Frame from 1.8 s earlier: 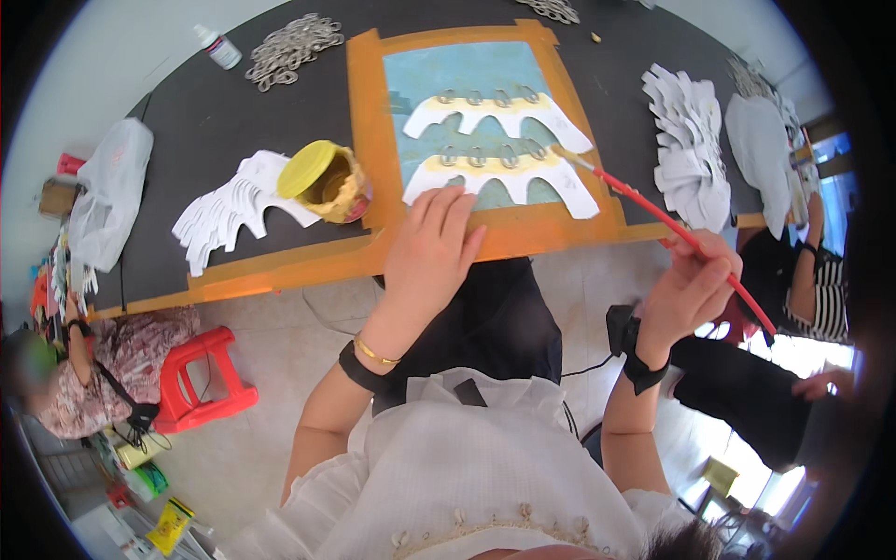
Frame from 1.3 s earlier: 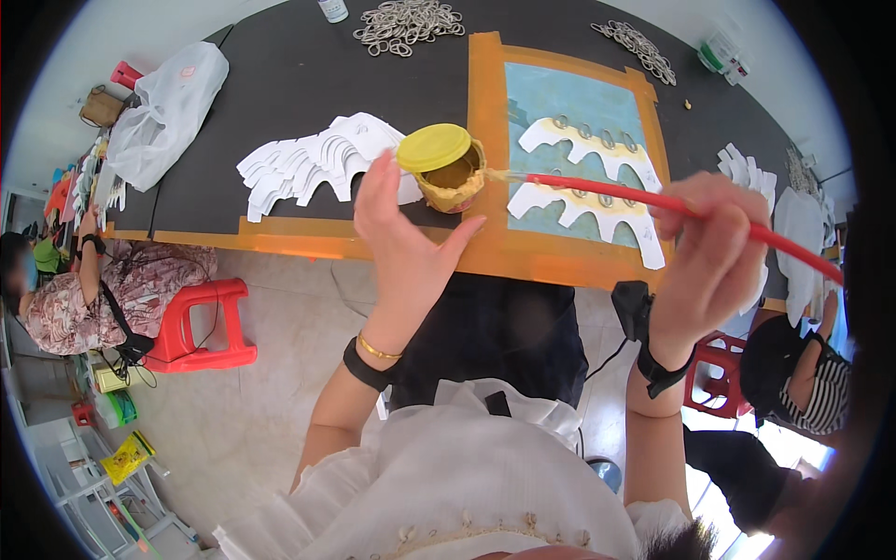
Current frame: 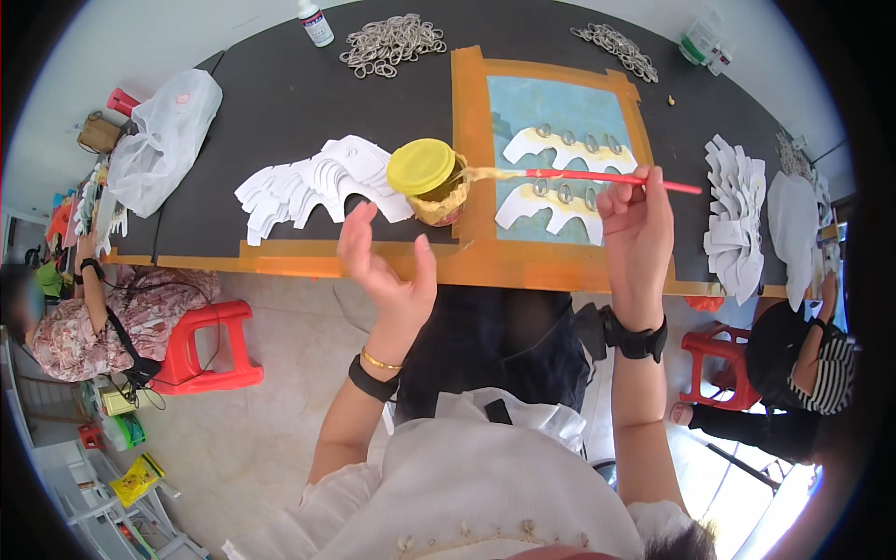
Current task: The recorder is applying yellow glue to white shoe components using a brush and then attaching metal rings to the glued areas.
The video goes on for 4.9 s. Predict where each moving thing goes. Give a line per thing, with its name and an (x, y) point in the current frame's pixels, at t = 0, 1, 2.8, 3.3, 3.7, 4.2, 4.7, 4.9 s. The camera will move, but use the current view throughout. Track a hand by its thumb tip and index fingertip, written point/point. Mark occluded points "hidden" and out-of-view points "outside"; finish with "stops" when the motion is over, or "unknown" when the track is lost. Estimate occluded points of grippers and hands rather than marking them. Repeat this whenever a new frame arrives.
red glue brush: (585, 176) (663, 88) (638, 245) (638, 246) (619, 254) (628, 265) (677, 263) (721, 286)
left hand: (419, 239)/(362, 220) (496, 268)/(516, 257) (521, 258)/(519, 221) stops
right hand: (663, 176)/(634, 177) (763, 201)/(743, 165) (651, 247)/(639, 244) (651, 249)/(639, 248) (625, 258)/(623, 255) (637, 268)/(632, 266) (712, 277)/(693, 270) (748, 305)/(734, 295)

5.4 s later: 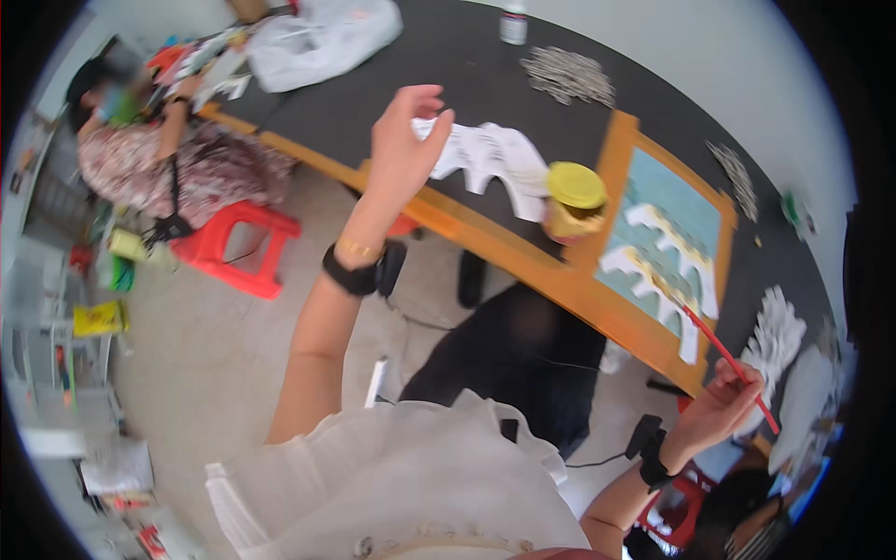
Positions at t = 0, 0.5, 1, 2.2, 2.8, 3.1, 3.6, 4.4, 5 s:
red glue brush: (722, 351) (702, 301) (660, 220) (655, 410) (626, 480) (697, 350) (782, 371) (808, 284) (808, 284)
glue jar with yellow lid: (574, 203) (574, 203) (576, 206) (579, 323) (572, 401) (589, 333) (721, 314) (776, 257) (776, 257)
left hand: (457, 122)/(445, 98) (569, 248)/(564, 146) (571, 243)/(559, 166) (571, 363)/(587, 269) (544, 426)/(577, 329) (591, 394)/(588, 284) (597, 369)/(610, 271) (593, 345)/(612, 315) (701, 523)/(735, 520)
right hand: (758, 388)/(740, 372) (756, 333)/(732, 316) (649, 220)/(643, 217) (639, 343)/(646, 297) (614, 418)/(587, 386) (638, 403)/(651, 326) (708, 343)/(735, 289) (776, 276)/(779, 277) (762, 290)/(768, 261)

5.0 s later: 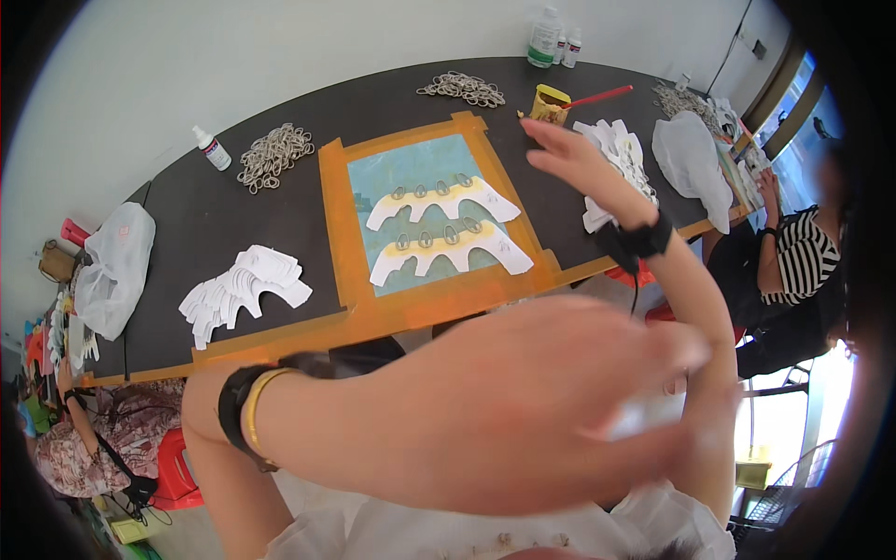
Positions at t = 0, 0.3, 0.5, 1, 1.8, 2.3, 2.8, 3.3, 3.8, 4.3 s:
red glue brush: (595, 98) (595, 98) (595, 98) (600, 112) (611, 113) (592, 107) stops
glue jar with yellow lid: (549, 109) (549, 109) (543, 111) (533, 116) (541, 118) (526, 123) (534, 121) stops
white shoe piece with metal rings: (438, 196) (438, 196) (438, 196) (438, 196) (438, 196) (438, 196) (438, 196) (438, 196) (433, 192) (340, 220)
left hand: (606, 424)/(658, 383) (617, 389)/(673, 390) (564, 243)/(571, 194) (551, 151)/(501, 107) (553, 138)/(514, 97) (533, 125)/(493, 75) (311, 249)/(298, 217) (278, 279)/(270, 264) (388, 209)/(371, 202) (292, 235)/(300, 230)
right hand: (532, 152)/(522, 123) (510, 98)/(510, 78) (529, 92)/(530, 94) (534, 107)/(541, 108) (556, 128)/(547, 118) (548, 123)/(544, 118) (526, 107)/(500, 82) (466, 346)/(446, 339) (454, 370)/(433, 364) (447, 370)/(426, 370)

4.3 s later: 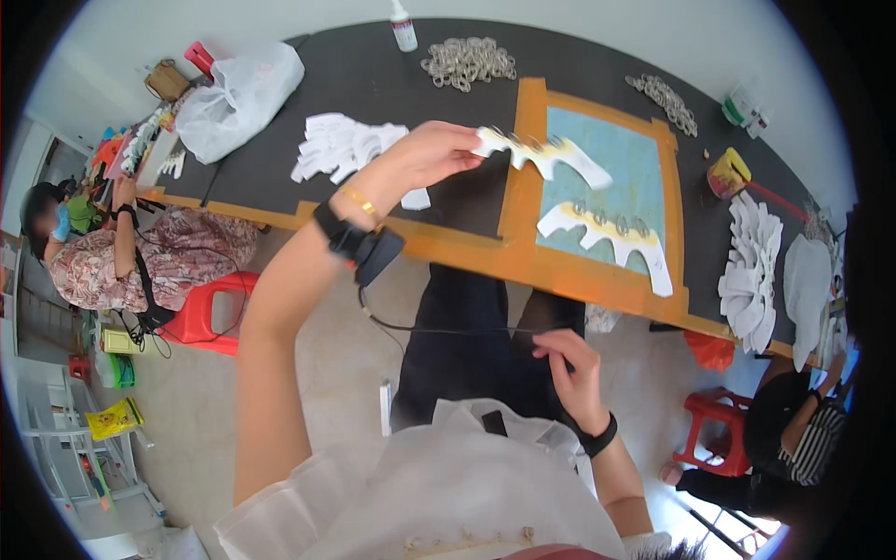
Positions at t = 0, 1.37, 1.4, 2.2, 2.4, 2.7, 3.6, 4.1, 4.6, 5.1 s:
white shoe piece with metal rings: (543, 154) (501, 259) (501, 259) (498, 263) (498, 264) (497, 263) (491, 268) (498, 263) stops
left hand: (477, 141)/(483, 141) (501, 313)/(521, 300) (501, 312)/(520, 299) (498, 315)/(519, 304) (498, 312)/(515, 304) (495, 312)/(507, 307) (486, 314)/(502, 324) (502, 312)/(511, 320) (503, 314)/(508, 314) (498, 305)/(507, 308)
right hand: (554, 347)/(539, 337) (538, 329)/(545, 303) (539, 329)/(545, 303) (523, 325)/(525, 295) (523, 328)/(528, 291) (523, 319)/(536, 276) (527, 320)/(542, 273) (517, 323)/(533, 290) (518, 319)/(527, 281) (524, 323)/(543, 284)

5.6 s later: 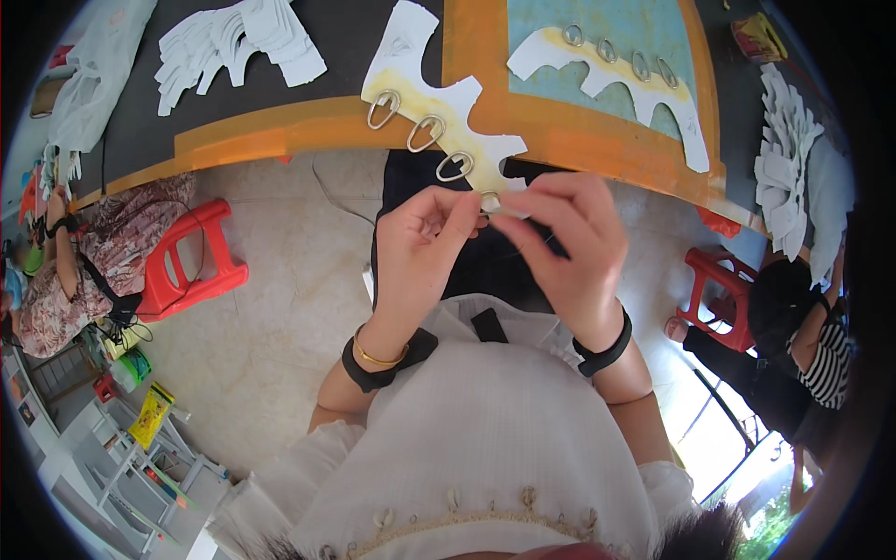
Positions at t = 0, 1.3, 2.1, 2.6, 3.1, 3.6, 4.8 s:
white shoe piece with metal rings: (449, 123) (461, 126) (464, 133) (453, 131) (458, 139) stops
left hand: (472, 198)/(481, 207) (468, 204)/(477, 201) (483, 223)/(479, 204) (482, 209)/(485, 197) (483, 214)/(480, 203) (496, 216)/(495, 206) (496, 204)/(492, 195)
right hand: (507, 221)/(514, 200) (496, 216)/(505, 208) (497, 208)/(511, 200) (513, 220)/(532, 212) (504, 211)/(513, 212) (514, 207)/(526, 214) (513, 221)/(516, 224)

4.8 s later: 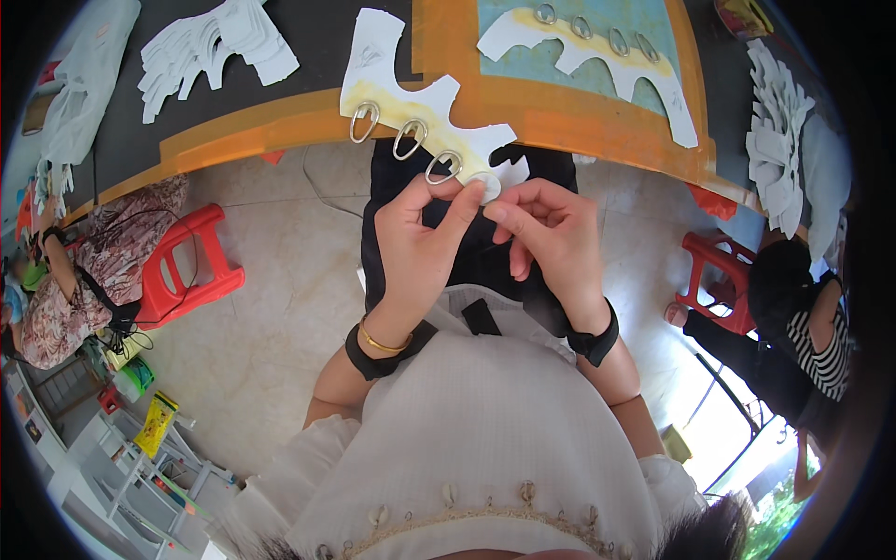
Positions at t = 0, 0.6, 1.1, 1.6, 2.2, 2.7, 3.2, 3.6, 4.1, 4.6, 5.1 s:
white shoe piece with metal rings: (434, 126) (428, 120) (425, 123) (422, 121) (421, 126) (432, 126) (418, 117) (422, 120) (429, 123) stops
left hand: (476, 189)/(472, 180) (477, 184)/(473, 178) (479, 183)/(472, 180) (472, 177)/(469, 179) (466, 181)/(471, 177) (459, 182)/(473, 177) (465, 173)/(470, 173) (468, 180)/(478, 181) (465, 185)/(475, 176) (458, 191)/(468, 185) (464, 196)/(463, 180)
right hand: (494, 205)/(498, 208) (501, 192)/(502, 199) (495, 198)/(495, 206) (494, 197)/(496, 207) (490, 190)/(486, 182) (484, 209)/(479, 192) (494, 219)/(545, 191) (475, 195)/(507, 179) (479, 192)/(502, 187) (488, 194)/(505, 146) (471, 195)/(477, 132)

